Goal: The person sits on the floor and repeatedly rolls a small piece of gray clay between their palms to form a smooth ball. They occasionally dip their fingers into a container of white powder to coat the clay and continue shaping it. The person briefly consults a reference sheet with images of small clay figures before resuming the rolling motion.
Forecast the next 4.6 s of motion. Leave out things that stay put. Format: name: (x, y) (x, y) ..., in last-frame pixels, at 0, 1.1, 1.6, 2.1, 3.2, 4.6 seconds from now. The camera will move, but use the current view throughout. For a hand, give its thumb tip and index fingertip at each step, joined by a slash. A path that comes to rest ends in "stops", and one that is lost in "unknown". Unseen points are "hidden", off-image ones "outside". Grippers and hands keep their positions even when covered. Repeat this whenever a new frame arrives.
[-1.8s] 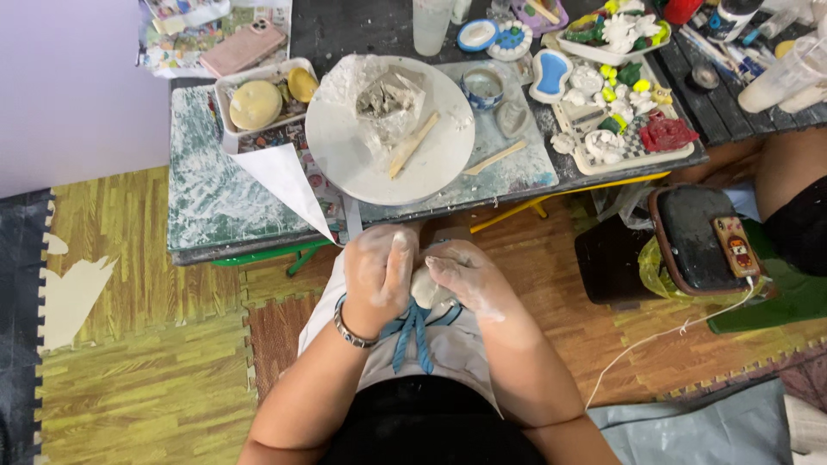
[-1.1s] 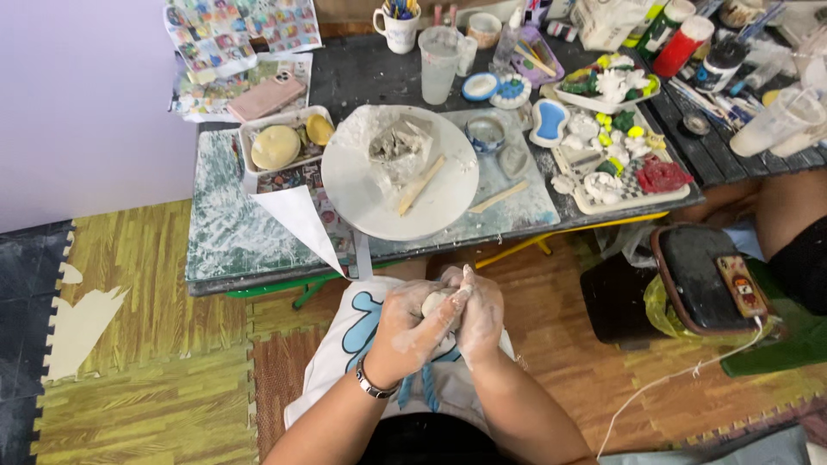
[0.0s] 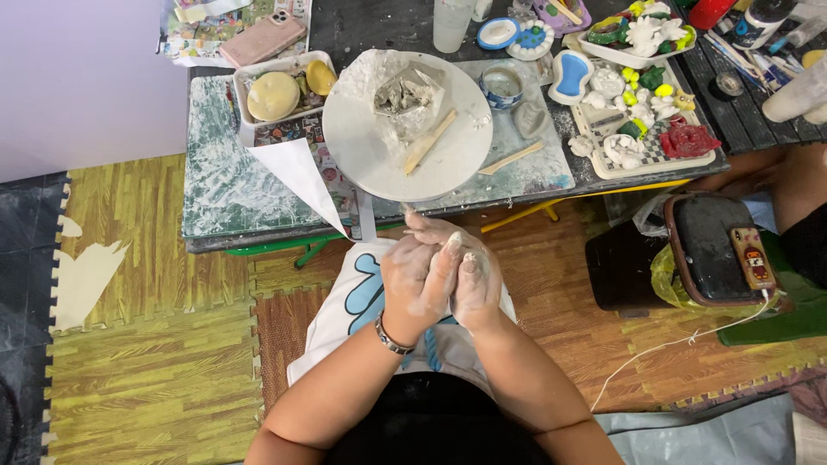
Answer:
small gray clay ball: hidden (456, 311) (425, 250) (474, 241) (430, 298) (423, 304)
left hand: (454, 251)/(452, 251) (454, 303)/(460, 320) (394, 250)/(428, 260) (430, 265)/(429, 275) (365, 258)/(380, 209) (315, 305)/(333, 198)
right hand: (473, 258)/(424, 233) (477, 305)/(419, 264) (462, 289)/(433, 208) (486, 242)/(459, 247) (408, 304)/(430, 224) (413, 308)/(401, 278)

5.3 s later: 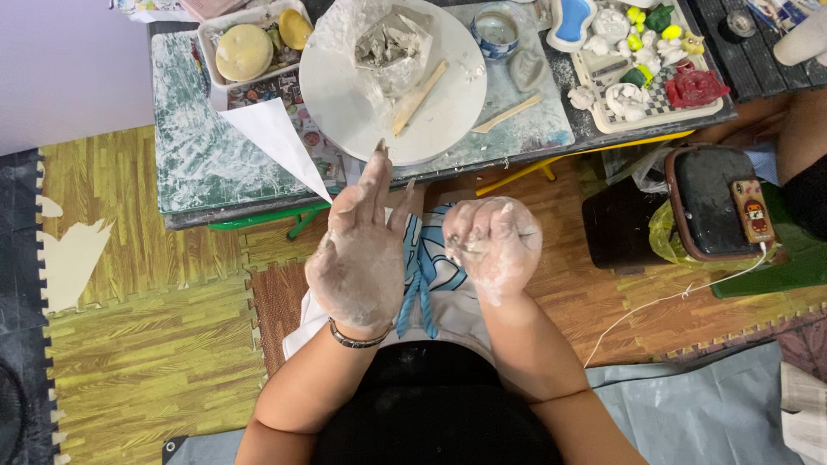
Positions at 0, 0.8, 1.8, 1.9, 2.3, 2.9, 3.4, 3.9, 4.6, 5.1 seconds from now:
small gray clay ball: (488, 245) (441, 273) hidden hidden hidden (408, 250) (475, 238) (489, 218) (417, 252) (493, 258)
left hand: (325, 245)/(361, 197) (448, 264)/(462, 182) (429, 305)/(450, 189) (422, 301)/(447, 201) (410, 296)/(424, 223) (347, 191)/(429, 174) (314, 210)/(381, 146) (360, 209)/(388, 147) (387, 245)/(405, 174) (389, 217)/(475, 220)
right hand: (510, 212)/(483, 238) (443, 309)/(479, 203) (459, 362)/(429, 257) (440, 371)/(413, 260) (416, 394)/(415, 265) (567, 233)/(493, 157) (438, 212)/(442, 219) (511, 174)/(484, 198) (416, 295)/(403, 206) (459, 236)/(456, 230)

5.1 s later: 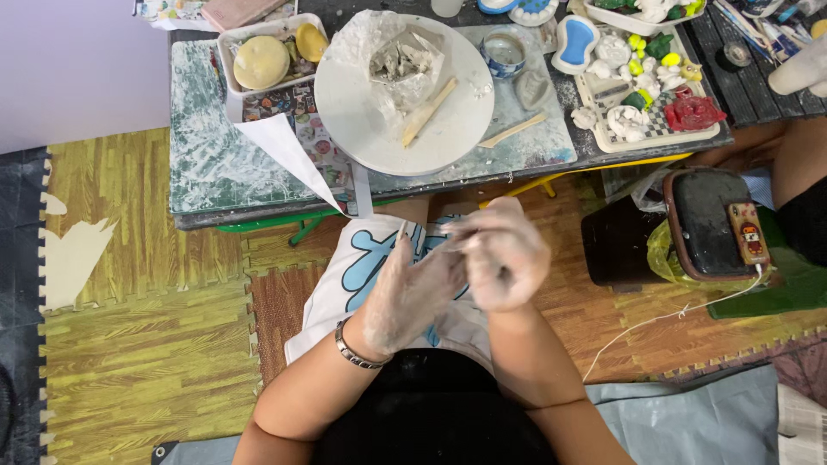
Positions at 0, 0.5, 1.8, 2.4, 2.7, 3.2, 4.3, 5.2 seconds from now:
small gray clay ball: (501, 267) (540, 240) (412, 245) (434, 277) (441, 280) (439, 289) (465, 270) hidden
left hand: (400, 225)/(482, 230) (396, 221)/(422, 193) (376, 212)/(414, 241) (394, 265)/(416, 180) (404, 300)/(430, 199) (432, 349)/(430, 207) (372, 215)/(454, 191) (462, 272)/(437, 181)
right hand: (469, 245)/(465, 239) (529, 215)/(518, 237) (510, 219)/(506, 195) (472, 238)/(447, 169) (471, 246)/(452, 180) (458, 259)/(441, 181) (425, 259)/(428, 250) (493, 246)/(507, 153)

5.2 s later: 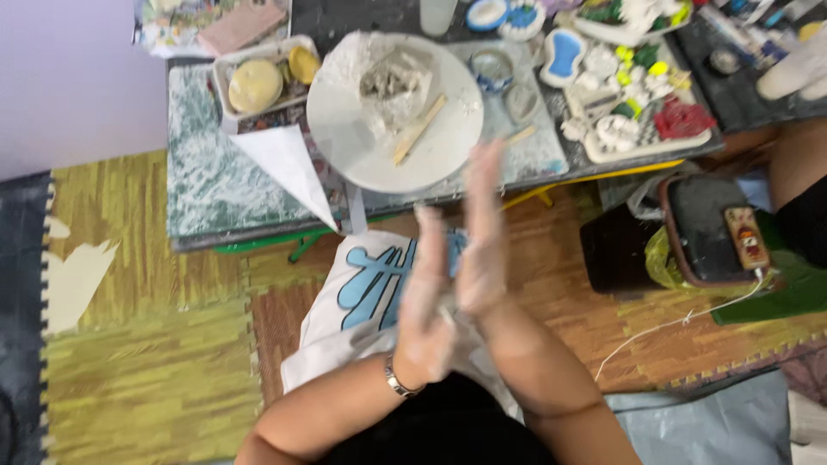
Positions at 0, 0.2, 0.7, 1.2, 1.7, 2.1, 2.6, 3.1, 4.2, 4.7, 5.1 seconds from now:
small gray clay ball: hidden hidden hidden hidden hidden hidden hidden hidden hidden (434, 309) (454, 309)
left hand: (448, 282)/(424, 195) (396, 267)/(425, 203) (445, 265)/(436, 215) (411, 290)/(415, 217) (408, 229)/(388, 183) (406, 272)/(408, 205) (384, 248)/(399, 198) (366, 239)/(423, 193) (455, 397)/(462, 251) (416, 269)/(406, 180) (431, 270)/(477, 223)
right hand: (477, 257)/(489, 167) (412, 344)/(414, 246) (410, 330)/(424, 245) (444, 296)/(447, 211) (429, 235)/(422, 186) (421, 241)/(437, 174) (405, 297)/(394, 215) (416, 265)/(400, 193) (487, 265)/(518, 186) (491, 322)/(499, 202) (525, 358)/(571, 217)

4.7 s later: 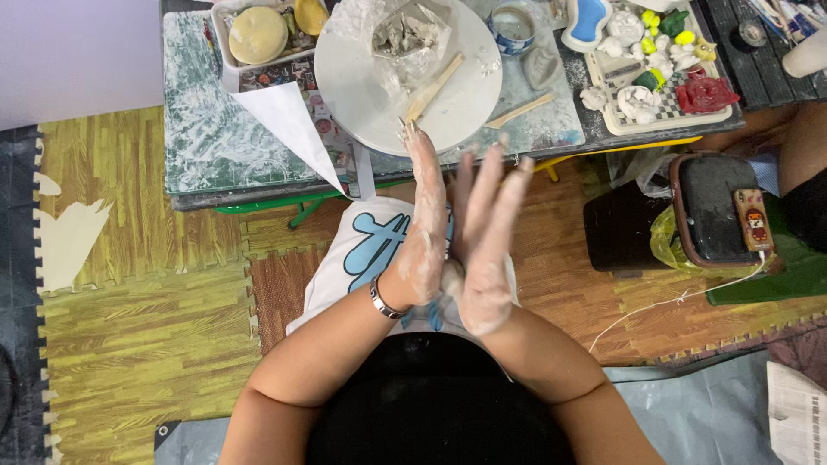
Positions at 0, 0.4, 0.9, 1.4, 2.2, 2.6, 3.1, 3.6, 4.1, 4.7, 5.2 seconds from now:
small gray clay ball: (451, 278) (472, 278) hidden hidden hidden hidden (443, 308) (472, 306) (463, 302) (451, 297) (441, 289)
left hand: (434, 235)/(422, 138) (449, 236)/(496, 187) (455, 240)/(479, 248) (457, 287)/(464, 274) (355, 251)/(377, 160) (346, 273)/(388, 169) (367, 281)/(400, 170) (455, 354)/(452, 226) (463, 380)/(436, 208) (384, 254)/(441, 148) (402, 228)/(422, 170)
right hand: (517, 293)/(526, 165) (552, 332)/(612, 184) (476, 367)/(551, 250) (465, 324)/(531, 223) (379, 345)/(362, 274) (399, 335)/(387, 277) (447, 331)/(527, 232) (425, 311)/(462, 206) (476, 321)/(474, 187) (434, 339)/(516, 214) (425, 312)/(435, 240)

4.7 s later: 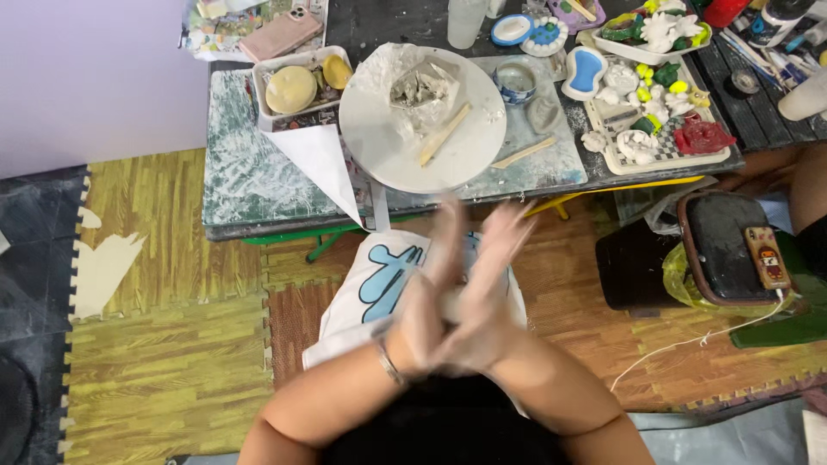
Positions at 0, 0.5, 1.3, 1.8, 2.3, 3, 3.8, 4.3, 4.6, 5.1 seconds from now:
small gray clay ball: (452, 306) (444, 300) (432, 291) (458, 304) (466, 309) (476, 316) hidden hidden hidden (464, 273)
left hand: (394, 262)/(445, 180) (412, 249)/(430, 201) (360, 222)/(441, 185) (444, 265)/(410, 202) (372, 284)/(402, 218) (477, 277)/(439, 207) (417, 281)/(426, 205) (396, 247)/(441, 218) (469, 282)/(485, 243) (449, 281)/(481, 279)
right hand: (438, 347)/(509, 234) (430, 322)/(438, 254) (417, 307)/(427, 222) (479, 345)/(507, 228) (411, 364)/(429, 262) (479, 259)/(504, 221) (437, 314)/(427, 251) (431, 314)/(442, 249) (499, 273)/(534, 217) (514, 286)/(497, 220)

